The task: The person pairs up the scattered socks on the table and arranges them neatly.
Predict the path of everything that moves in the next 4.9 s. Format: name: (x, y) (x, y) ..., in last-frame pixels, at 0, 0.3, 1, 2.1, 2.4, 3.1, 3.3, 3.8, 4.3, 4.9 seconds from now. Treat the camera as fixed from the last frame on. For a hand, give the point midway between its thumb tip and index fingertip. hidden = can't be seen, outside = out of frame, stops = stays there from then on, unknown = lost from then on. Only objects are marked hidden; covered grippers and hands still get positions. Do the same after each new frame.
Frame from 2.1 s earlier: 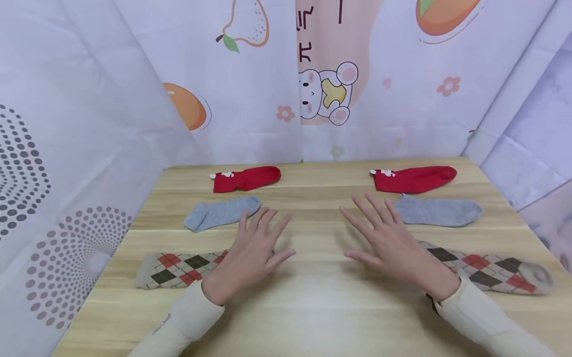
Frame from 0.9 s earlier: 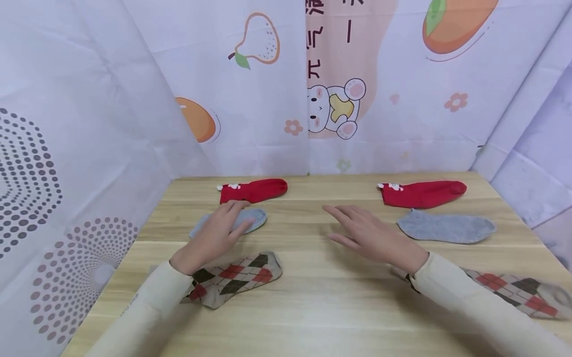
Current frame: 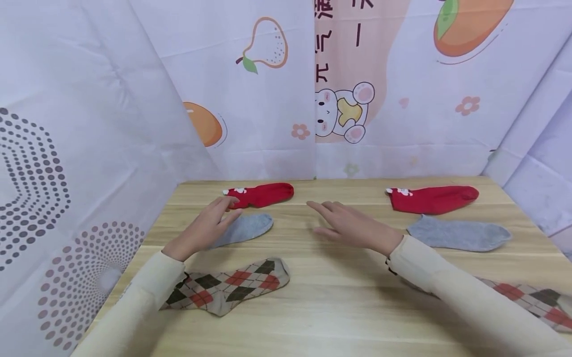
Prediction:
left hand: (238, 209) (231, 201) (225, 196) (225, 188) (229, 187) (230, 196) (230, 198) (232, 195) (230, 193) (234, 191)
right hand: (307, 219) (300, 207) (294, 198) (283, 187) (282, 187) (285, 192) (289, 193) (290, 192) (294, 191) (307, 192)

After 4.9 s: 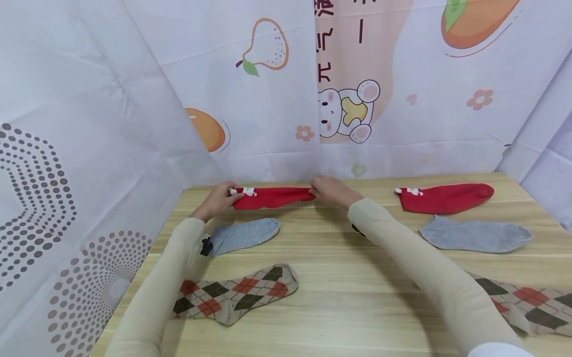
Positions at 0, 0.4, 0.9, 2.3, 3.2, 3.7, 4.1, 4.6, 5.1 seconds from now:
red sock with white decoration: (272, 197) (281, 200) (289, 204) (329, 232) (367, 249) (369, 249) (364, 258) (364, 264) (365, 264)
left hand: (239, 195) (247, 197) (256, 201) (289, 228) (312, 255) (332, 276) (326, 286) (326, 297) (326, 296)
right hand: (312, 195) (324, 197) (334, 203) (380, 235) (412, 246) (412, 250) (413, 258) (414, 261) (416, 270)

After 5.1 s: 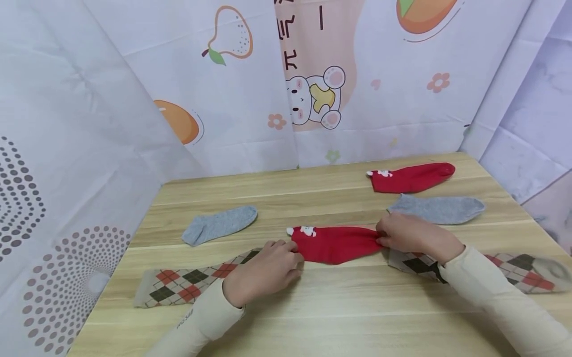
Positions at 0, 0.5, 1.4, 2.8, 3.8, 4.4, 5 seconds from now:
left hand: (298, 275) (298, 273) (325, 238) (364, 188) (375, 172) (373, 176) (371, 163)
right hand: (380, 246) (379, 241) (410, 199) (440, 164) (440, 180) (452, 184) (457, 171)

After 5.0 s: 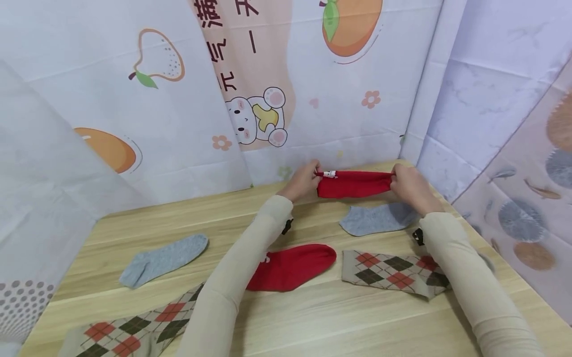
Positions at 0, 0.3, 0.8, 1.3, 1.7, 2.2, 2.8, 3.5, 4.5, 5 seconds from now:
red sock with white decoration: (353, 184) (346, 182) (331, 189) (320, 197) (310, 206) (301, 209) (289, 222) (280, 241) (279, 260) (280, 262)
left hand: (319, 176) (311, 174) (296, 182) (283, 191) (272, 201) (262, 206) (246, 219) (236, 241) (236, 256) (239, 248)
right hand: (395, 178) (389, 174) (376, 179) (364, 188) (356, 195) (347, 198) (336, 209) (328, 223) (329, 246) (321, 248)

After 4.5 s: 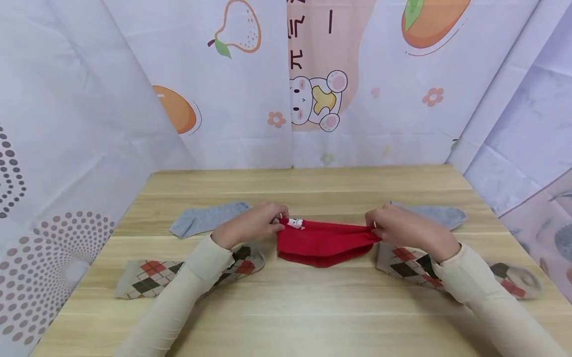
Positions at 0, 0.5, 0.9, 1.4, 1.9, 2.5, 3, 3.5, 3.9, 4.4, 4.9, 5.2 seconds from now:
red sock with white decoration: (323, 262) (323, 262) (323, 262) (326, 261) (327, 263) (325, 259) (324, 244) (324, 226) (324, 215) (322, 204) (320, 191) (320, 185)
red sock with white decoration: (324, 239) (324, 241) (328, 242) (326, 242) (326, 241) (326, 240) (325, 226) (324, 211) (323, 200) (322, 189) (320, 180) (319, 173)
left hand: (284, 229) (286, 222) (312, 251) (314, 260) (311, 269) (313, 274) (316, 259) (317, 239) (318, 225) (317, 212) (316, 201) (317, 194)
right hand: (375, 234) (365, 235) (347, 244) (344, 253) (338, 263) (337, 270) (334, 255) (330, 235) (328, 222) (325, 209) (322, 194) (322, 188)

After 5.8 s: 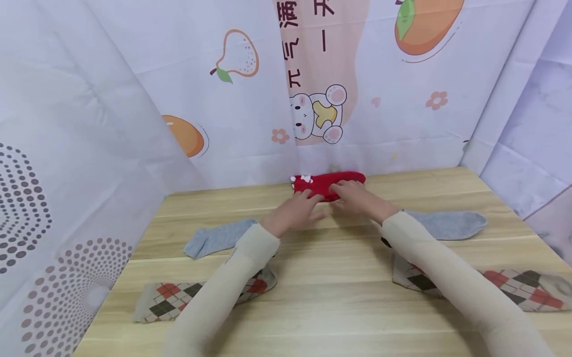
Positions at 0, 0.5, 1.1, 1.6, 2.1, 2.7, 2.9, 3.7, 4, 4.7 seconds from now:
gray ankle sock: (219, 238) (219, 238) (219, 238) (219, 238) (221, 239) (227, 234) (230, 231) (254, 228) (259, 229) (278, 234)
left hand: (323, 209) (274, 232) (207, 225) (191, 230) (195, 239) (198, 233) (198, 231) (219, 228) (224, 229) (242, 233)
right hand: (330, 203) (316, 219) (280, 221) (252, 220) (254, 230) (263, 220) (265, 216) (296, 220) (303, 221) (326, 226)

